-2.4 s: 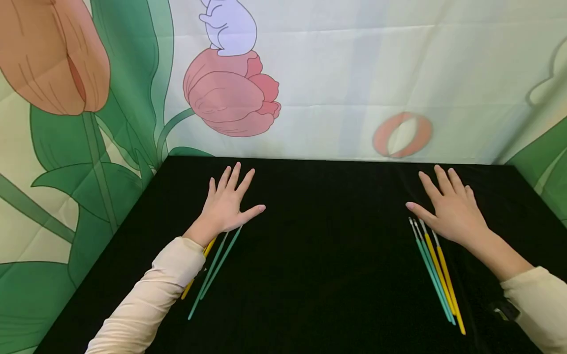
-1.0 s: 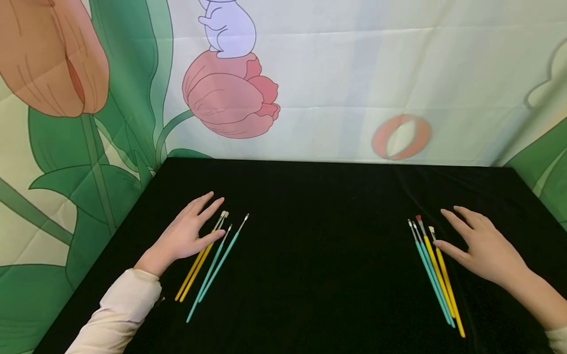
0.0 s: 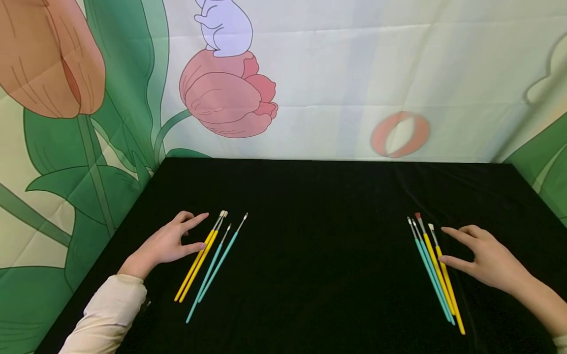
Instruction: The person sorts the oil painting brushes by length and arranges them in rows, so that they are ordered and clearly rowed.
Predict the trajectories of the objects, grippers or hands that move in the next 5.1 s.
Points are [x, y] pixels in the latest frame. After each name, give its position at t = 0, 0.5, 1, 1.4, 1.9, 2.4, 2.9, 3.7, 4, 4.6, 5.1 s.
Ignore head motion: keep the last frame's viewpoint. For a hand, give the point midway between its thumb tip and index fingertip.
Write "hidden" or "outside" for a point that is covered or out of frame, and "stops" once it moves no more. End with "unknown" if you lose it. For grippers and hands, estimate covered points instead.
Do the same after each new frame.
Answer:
short yellow brush with white bristles: [198, 257] [198, 257] [198, 256] [197, 256] [197, 256] [197, 248] [203, 241] [219, 228] [231, 217] [254, 209] [265, 200]
yellow brush with wide white bristles: [447, 279] [447, 279] [447, 279] [448, 279] [451, 279] [455, 273] [451, 262] [441, 256] [440, 256] [439, 253] [435, 252]
left hand: [213, 225] [217, 231] [215, 230] [212, 232] [213, 233] [214, 227] [219, 223] [234, 211] [245, 202] [265, 195] [273, 186]
right hand: [430, 239] [425, 243] [423, 245] [425, 247] [427, 246] [432, 237] [429, 228] [421, 226] [416, 225] stops

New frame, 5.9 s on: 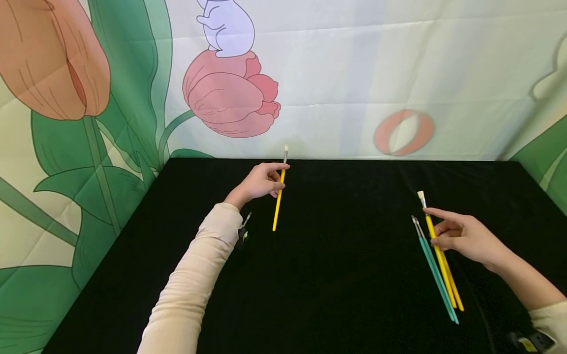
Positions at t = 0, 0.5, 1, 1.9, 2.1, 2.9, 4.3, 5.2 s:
short yellow brush with white bristles: [281, 189] [286, 189] [295, 190] [301, 189] [303, 192] stops
yellow brush with wide white bristles: [438, 250] [436, 247] [432, 246] [426, 237] [420, 234] [395, 211] [355, 192] [333, 196]
left hand: [288, 177] [293, 177] [300, 178] [304, 177] [306, 179] [306, 186] stops
right hand: [418, 220] [417, 219] [414, 218] [408, 210] [403, 206] [380, 188] [344, 174] [326, 178]

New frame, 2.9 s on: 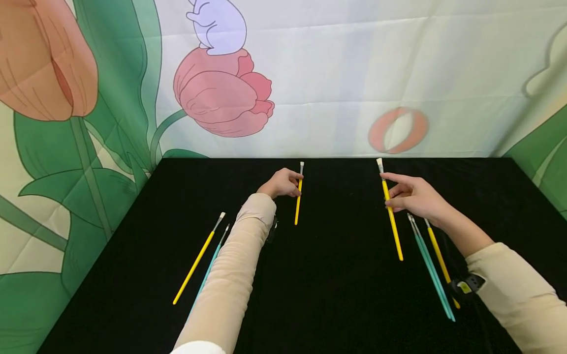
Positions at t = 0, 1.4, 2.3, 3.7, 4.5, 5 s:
yellow brush with wide white bristles: [390, 209] [350, 191] [328, 194] [314, 194] [312, 196] [307, 196]
right hand: [375, 187] [339, 173] [321, 176] [309, 179] stops

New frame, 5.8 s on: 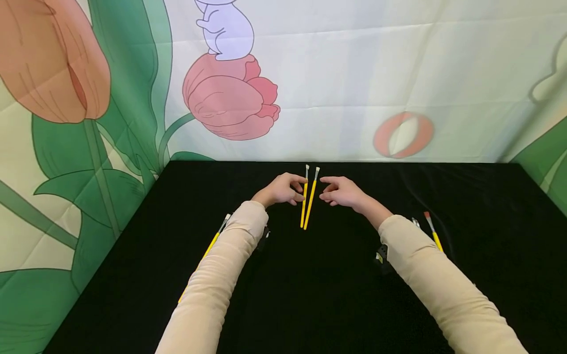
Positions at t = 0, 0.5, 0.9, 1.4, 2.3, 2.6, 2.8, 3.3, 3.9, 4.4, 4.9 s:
left hand: [304, 189] [306, 190] [305, 190] [304, 192] [292, 205] [287, 211] [283, 214] [266, 216] [251, 219] [239, 220] [228, 229]
right hand: [318, 187] [320, 191] [323, 193] [328, 196] [343, 207] [354, 207] [359, 207] [374, 213] [389, 217] [404, 222] [417, 223]

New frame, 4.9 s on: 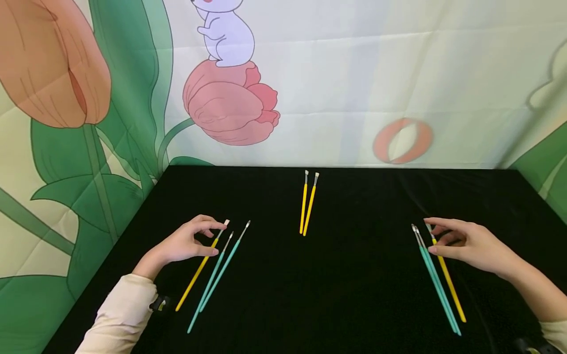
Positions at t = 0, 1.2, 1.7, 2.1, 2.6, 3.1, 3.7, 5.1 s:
yellow brush with flat white bristles: [202, 265] [201, 265] [200, 265] [198, 264] [198, 262] [198, 254] [203, 246] [221, 226]
yellow brush with red-brown bristles: [446, 270] [446, 270] [444, 270] [447, 270] [451, 270] [456, 264] [456, 259] [453, 253]
left hand: [227, 234] [218, 246] [216, 247] [214, 246] [214, 244] [213, 235] [216, 226] [234, 210]
right hand: [417, 228] [425, 241] [424, 252] [427, 254] [428, 253] [433, 247] [435, 240] [433, 235]

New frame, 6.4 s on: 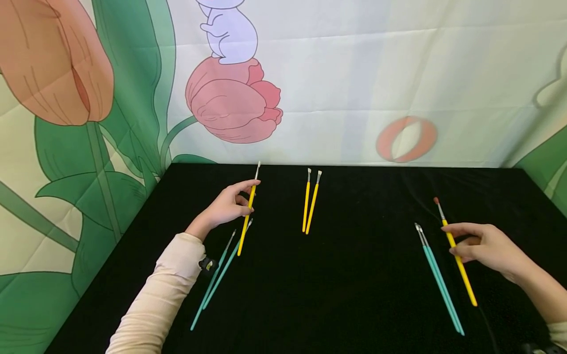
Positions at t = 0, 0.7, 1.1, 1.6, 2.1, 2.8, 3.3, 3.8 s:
yellow brush with flat white bristles: [249, 208] [258, 197] [264, 194] [267, 193] [272, 192] [282, 191] [286, 191] [291, 191]
left hand: [259, 194] [266, 185] [272, 182] [274, 181] [279, 178] [287, 180] [289, 180] [295, 180]

